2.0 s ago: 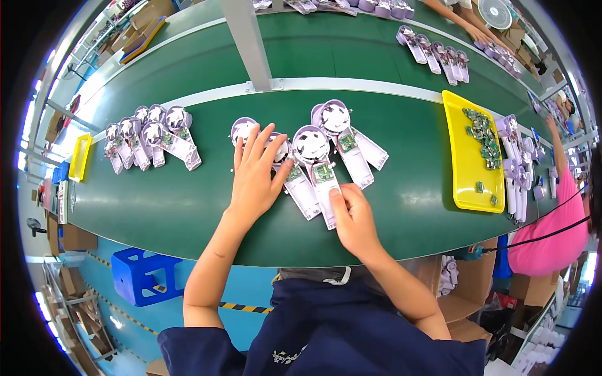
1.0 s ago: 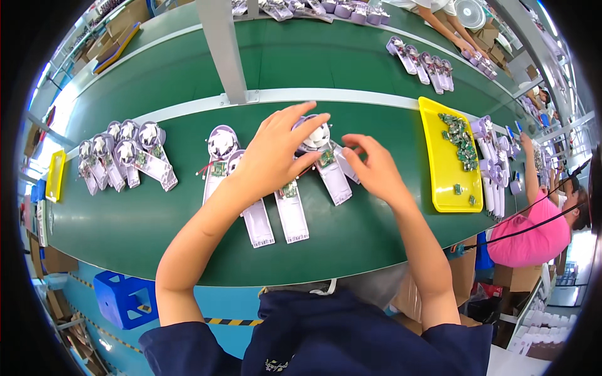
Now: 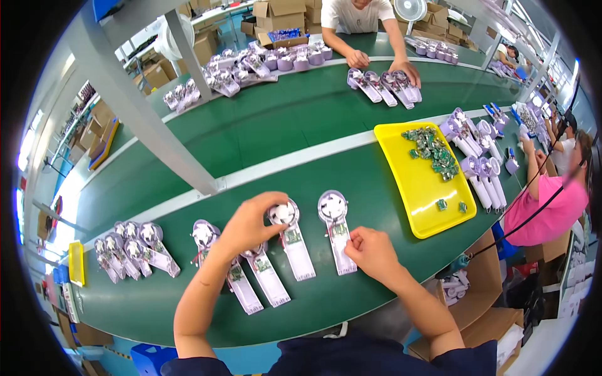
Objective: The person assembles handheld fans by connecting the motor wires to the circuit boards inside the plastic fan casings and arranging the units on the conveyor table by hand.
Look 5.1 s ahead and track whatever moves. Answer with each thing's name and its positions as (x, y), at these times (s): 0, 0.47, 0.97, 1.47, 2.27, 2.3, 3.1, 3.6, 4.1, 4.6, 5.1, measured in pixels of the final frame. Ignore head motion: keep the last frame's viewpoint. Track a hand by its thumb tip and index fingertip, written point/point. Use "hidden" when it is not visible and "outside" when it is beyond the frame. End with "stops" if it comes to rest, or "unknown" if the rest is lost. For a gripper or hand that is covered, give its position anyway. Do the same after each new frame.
lilac fan casing with circuit board: (339, 232) (334, 240) (333, 230) (326, 233) (355, 251) (352, 251) (333, 246) (345, 257) (342, 253) (345, 247) (348, 249)
lilac fan casing with circuit board: (293, 238) (302, 248) (287, 238) stops
left hand: (284, 230)/(287, 204) (300, 238)/(295, 205) (290, 264)/(272, 231) (268, 265)/(259, 226) (342, 263)/(332, 225) (342, 263)/(332, 228) (330, 252)/(334, 234) (344, 278)/(349, 248) (365, 308)/(354, 283) (361, 256)/(346, 237) (366, 258)/(352, 237)
right hand: (345, 247)/(350, 243) (335, 233)/(347, 208) (308, 240)/(327, 209) (297, 240)/(322, 205) (364, 242)/(365, 215) (367, 240)/(368, 217) (357, 256)/(353, 249) (367, 254)/(366, 249) (375, 248)/(376, 244) (377, 244)/(380, 240) (380, 244)/(383, 241)

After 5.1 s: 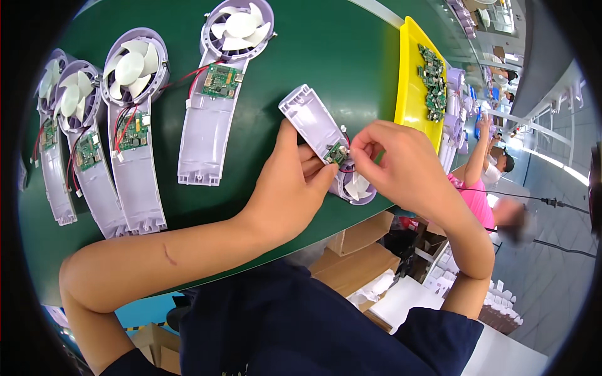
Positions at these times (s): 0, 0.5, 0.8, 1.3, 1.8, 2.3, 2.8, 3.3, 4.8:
left hand: (334, 166)/(315, 121) (335, 170)/(316, 128) (337, 169)/(320, 130) (339, 171)/(320, 133) (334, 172)/(314, 131) (327, 167)/(304, 115) (302, 160)/(291, 112) (301, 165)/(292, 114) (334, 172)/(316, 142)
right hand: (359, 154)/(362, 150) (359, 159)/(362, 155) (356, 158)/(364, 156) (358, 156)/(363, 154) (354, 158)/(361, 155) (346, 146)/(345, 127) (324, 146)/(320, 137) (323, 154)/(316, 144) (364, 166)/(368, 163)

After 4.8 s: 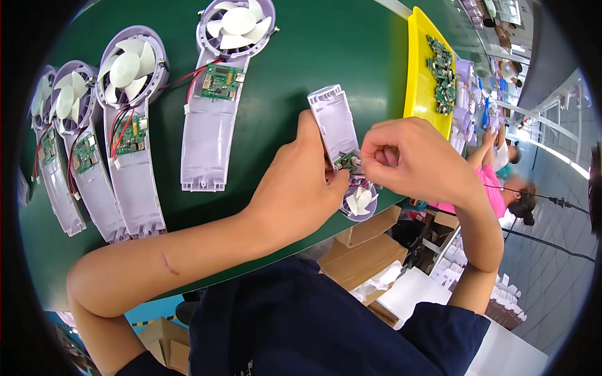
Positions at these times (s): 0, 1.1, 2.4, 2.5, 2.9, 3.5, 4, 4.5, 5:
lilac fan casing with circuit board: (344, 158) (351, 160) (344, 99) (356, 70) (393, 59) stops
lilac fan casing with circuit board: (217, 90) (217, 90) (217, 90) (217, 90) (217, 90) (280, 120) (339, 166) (333, 173) (336, 159)
left hand: (343, 170)/(323, 138) (343, 176)/(324, 148) (313, 236)/(314, 225) (316, 236)/(317, 227) (324, 249)/(327, 241) (334, 261)/(341, 254) (316, 211)/(334, 142) (314, 197)/(334, 149) (300, 169)/(338, 142)
right hand: (373, 163)/(377, 160) (371, 159)/(379, 158) (377, 101)/(370, 66) (389, 71)/(379, 35) (357, 74)/(368, 37) (267, 125)/(271, 99) (343, 161)/(348, 147) (351, 168)/(356, 158) (368, 159)/(368, 154)

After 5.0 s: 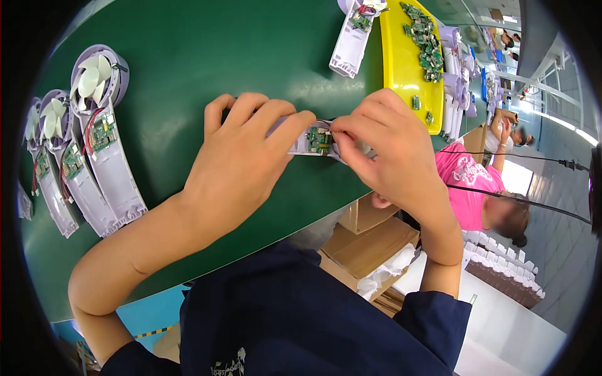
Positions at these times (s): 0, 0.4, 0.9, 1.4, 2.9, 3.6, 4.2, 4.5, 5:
lilac fan casing with circuit board: (317, 140) (320, 140) (320, 142) (321, 142) (316, 140) (318, 141) (319, 139) (311, 141) (304, 142)
left hand: (274, 153)/(306, 119) (274, 154)/(307, 122) (282, 151)/(307, 123) (282, 149)/(305, 126) (277, 146)/(298, 101) (283, 153)/(304, 103) (293, 152)/(309, 104) (283, 150)/(300, 106) (285, 155)/(294, 113)
right hand: (345, 133)/(342, 127) (345, 136)/(349, 133) (346, 137)/(348, 132) (352, 133)/(343, 124) (333, 123)/(330, 113) (352, 127)/(351, 121) (346, 137)/(348, 126) (336, 142)/(336, 132) (328, 139)/(325, 128)

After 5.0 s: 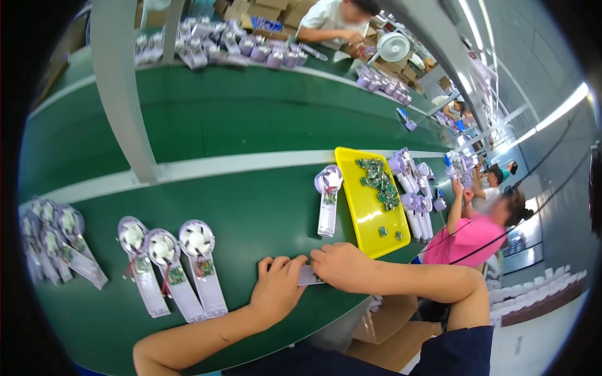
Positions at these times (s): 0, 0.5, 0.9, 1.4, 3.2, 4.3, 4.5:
lilac fan casing with circuit board: (311, 274) (315, 272) (293, 269) (290, 261) (302, 197) stops
lilac fan casing with circuit board: (204, 267) (204, 267) (204, 267) (204, 267) (283, 270) (301, 273) (301, 272)
left hand: (302, 285)/(303, 259) (297, 289)/(298, 270) (288, 308)/(286, 282) (285, 294)/(285, 264) (287, 286)/(285, 265) (293, 266)/(293, 262) (289, 267)/(292, 256)
right hand: (326, 271)/(323, 265) (328, 283)/(348, 248) (310, 263)/(320, 228) (289, 274)/(297, 246) (289, 273)/(287, 266) (321, 268)/(316, 263) (316, 267)/(311, 260)

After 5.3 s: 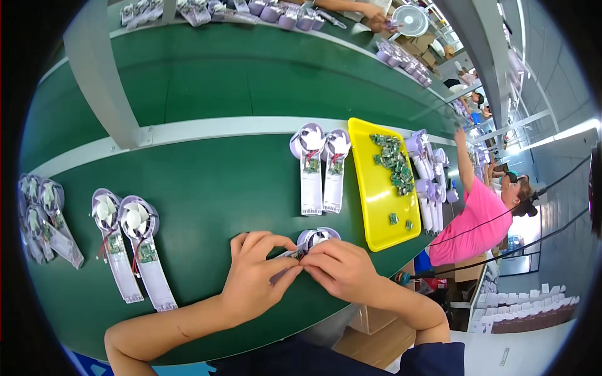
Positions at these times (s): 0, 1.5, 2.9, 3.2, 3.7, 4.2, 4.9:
lilac fan casing with circuit board: (297, 257) (296, 233) (301, 236) (301, 236) (302, 236) (293, 241) (295, 241)
left hand: (296, 271)/(295, 265) (293, 286)/(292, 266) (297, 249)/(286, 216) (297, 248)/(287, 217) (298, 248)/(287, 217) (291, 253)/(278, 219) (293, 258)/(280, 223)
right hand: (309, 267)/(307, 260) (313, 235)/(315, 230) (321, 237)/(319, 233) (320, 239)/(319, 235) (318, 239)/(319, 234) (309, 243)/(315, 237) (307, 246)/(312, 242)

